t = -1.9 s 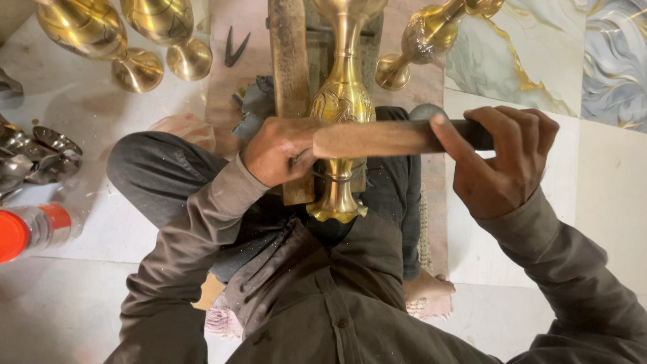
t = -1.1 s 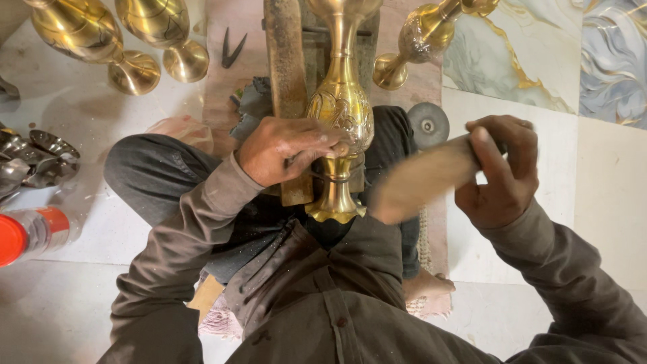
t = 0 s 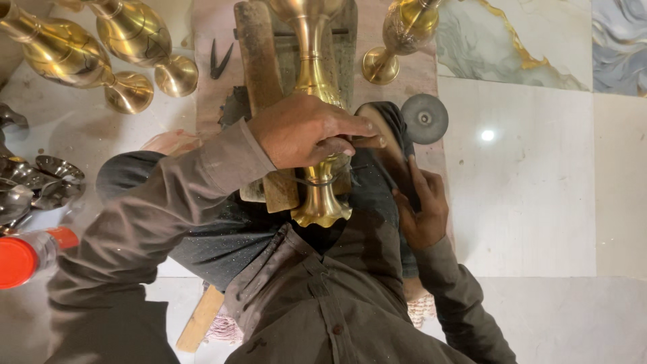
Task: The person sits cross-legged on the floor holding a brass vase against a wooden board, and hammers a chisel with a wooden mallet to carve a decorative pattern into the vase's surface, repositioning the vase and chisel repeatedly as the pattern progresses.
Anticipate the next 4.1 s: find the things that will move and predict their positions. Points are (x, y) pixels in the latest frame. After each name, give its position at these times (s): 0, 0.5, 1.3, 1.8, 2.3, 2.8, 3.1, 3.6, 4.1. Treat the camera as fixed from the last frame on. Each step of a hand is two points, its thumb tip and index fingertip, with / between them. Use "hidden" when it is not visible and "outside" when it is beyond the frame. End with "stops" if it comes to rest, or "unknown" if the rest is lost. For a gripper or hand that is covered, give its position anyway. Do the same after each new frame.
wooden mallet with dark grip: (392, 157) (423, 158) (488, 153) (454, 153) (421, 148) (415, 147) (443, 144) (470, 127) (439, 140)
left hand: (344, 154)/(373, 130) (347, 158)/(379, 131) (353, 154)/(383, 126) (349, 155)/(373, 127) (338, 149)/(374, 122) (334, 149)/(367, 119) (342, 148)/(368, 120) (345, 144)/(368, 113) (345, 144)/(365, 114)
right hand: (397, 190)/(414, 157) (417, 191)/(439, 157) (437, 185)/(470, 159) (427, 180)/(449, 153) (434, 181)/(441, 148) (440, 179)/(443, 145) (442, 169)/(467, 133) (437, 166)/(470, 131) (436, 170)/(441, 140)

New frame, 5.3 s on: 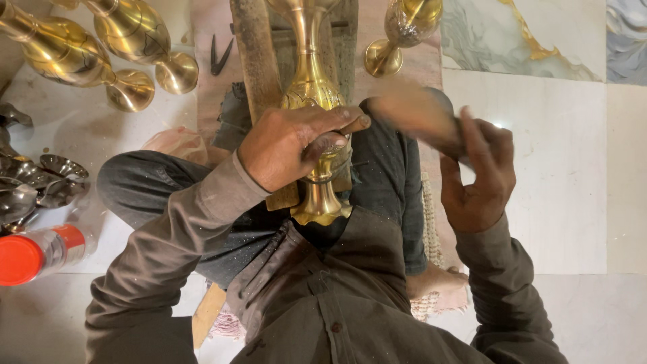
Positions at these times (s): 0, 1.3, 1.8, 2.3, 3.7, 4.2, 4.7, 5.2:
wooden mallet with dark grip: (433, 123) (420, 115) (447, 95) (387, 111) (378, 111) (378, 118) (399, 103) (364, 117)
small engraving chisel: (352, 126) (340, 128) (342, 127) hidden hidden hidden (320, 129) hidden
left hand: (340, 141)/(363, 113) (335, 141)/(343, 109) (334, 141)/(341, 108) (334, 140)/(339, 120) (330, 144)/(329, 128) (317, 146)/(323, 130) (317, 148)/(316, 130) (321, 146)/(324, 134)
right hand: (454, 155)/(466, 113) (448, 138)/(453, 98) (443, 131)/(475, 77) (444, 138)/(422, 95) (449, 122)/(421, 91) (432, 127)/(420, 84) (430, 132)/(432, 68) (445, 115)/(400, 98)

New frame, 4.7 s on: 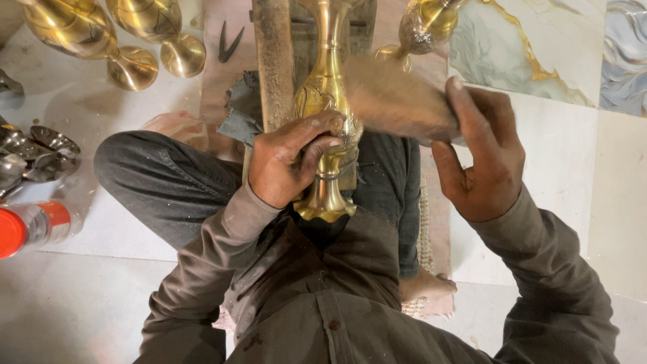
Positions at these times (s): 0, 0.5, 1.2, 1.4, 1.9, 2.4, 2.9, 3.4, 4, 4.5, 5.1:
wooden mallet with dark grip: (417, 106) (375, 118) (377, 118) (387, 114) (379, 131) (381, 133) (373, 128) (367, 125) (379, 129) (382, 144) (374, 131)
left hand: (326, 144)/(328, 126) (328, 143)/(332, 131) (327, 144)/(329, 132) (321, 144)/(326, 129) (320, 147)/(322, 135) (315, 153)/(324, 140) (313, 151)/(314, 143) (317, 149)/(319, 139) (315, 152)/(321, 141) (327, 162)/(321, 133) (314, 150)/(316, 141)
right hand: (442, 138)/(455, 75) (455, 124)/(414, 102) (446, 119)/(415, 101) (448, 137)/(435, 91) (456, 123)/(418, 103) (450, 125)/(426, 102) (443, 126)/(422, 99) (439, 113)/(404, 103) (450, 114)/(425, 101) (440, 121)/(417, 103) (452, 125)/(415, 115)

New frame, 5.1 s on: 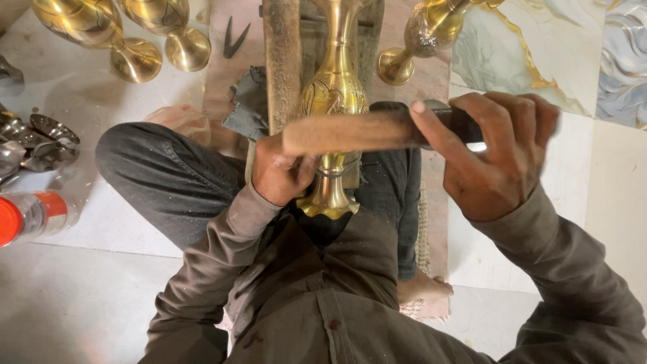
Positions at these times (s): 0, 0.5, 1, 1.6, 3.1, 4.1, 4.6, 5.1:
wooden mallet with dark grip: (379, 130) (394, 143) (415, 138) (389, 143) (405, 145) (396, 150) (423, 139) (425, 145)
small engraving chisel: hidden hidden (333, 145) hidden (233, 123) (329, 131) (343, 128) (343, 134)
left hand: (317, 148)/(320, 139) (316, 156)/(327, 128) (322, 147)/(324, 125) (313, 160)/(328, 133) (237, 120)/(217, 99) (325, 141)/(331, 119) (336, 139)/(359, 118) (332, 136)/(358, 122)
right hand: (457, 127)/(422, 115) (450, 133)/(439, 107) (450, 139)/(452, 105) (452, 124)/(432, 113) (403, 177)/(421, 143) (402, 182)/(420, 148) (445, 175)/(453, 137) (477, 168)/(465, 143)

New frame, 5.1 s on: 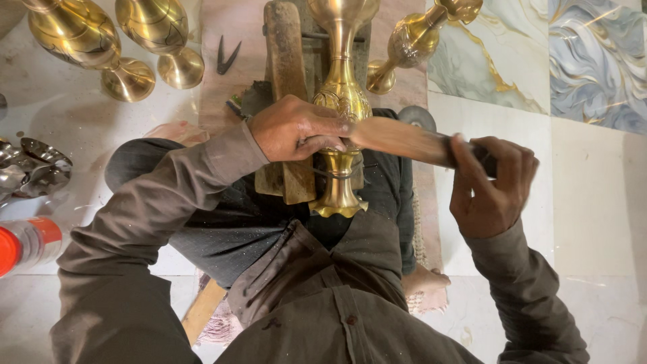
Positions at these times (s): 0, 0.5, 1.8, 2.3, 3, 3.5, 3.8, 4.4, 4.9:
wooden mallet with dark grip: (420, 145) (429, 147) (418, 147) (426, 158) (434, 161) (455, 171) (422, 152) (413, 143) (421, 169)
small engraving chisel: (344, 140) (350, 141) (345, 140) (347, 144) (352, 145) (352, 144) (349, 144) (349, 138) (224, 114)
left hand: (333, 142)/(358, 128) (338, 146)/(364, 129) (341, 146)/(359, 132) (339, 148)/(361, 132) (337, 147)/(364, 132) (330, 146)/(361, 132) (335, 148)/(364, 132) (335, 144)/(359, 134) (234, 96)/(221, 72)
right hand: (467, 162)/(456, 140) (461, 160)/(468, 129) (466, 167)/(454, 142) (465, 160)/(462, 140) (466, 161)/(468, 142) (462, 167)/(477, 142) (458, 163)/(454, 142) (454, 171)/(451, 138) (405, 184)/(419, 172)

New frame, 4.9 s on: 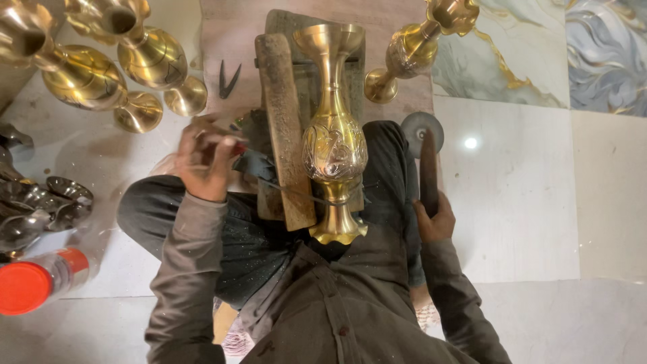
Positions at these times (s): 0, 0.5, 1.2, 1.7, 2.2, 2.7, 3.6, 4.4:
wooden mallet with dark grip: (429, 177) (431, 232) (442, 258) (434, 235) (414, 150) (392, 135) (375, 42) (354, 81)
small engraving chisel: (224, 144) (218, 132) (233, 137) (219, 144) (284, 139) (312, 128) (315, 123) (317, 123)
left hand: (233, 126)/(219, 104) (232, 127)/(213, 107) (247, 134)/(236, 116) (232, 139)/(219, 123) (301, 146)/(298, 121) (330, 132)/(323, 104) (334, 130)/(324, 98) (338, 132)/(328, 100)
right hand: (412, 193)/(427, 179) (416, 224)/(402, 231) (425, 251)/(411, 263) (418, 236)/(415, 250) (405, 182)/(416, 172) (432, 145)/(430, 128) (399, 87)/(397, 72) (398, 92)/(399, 73)

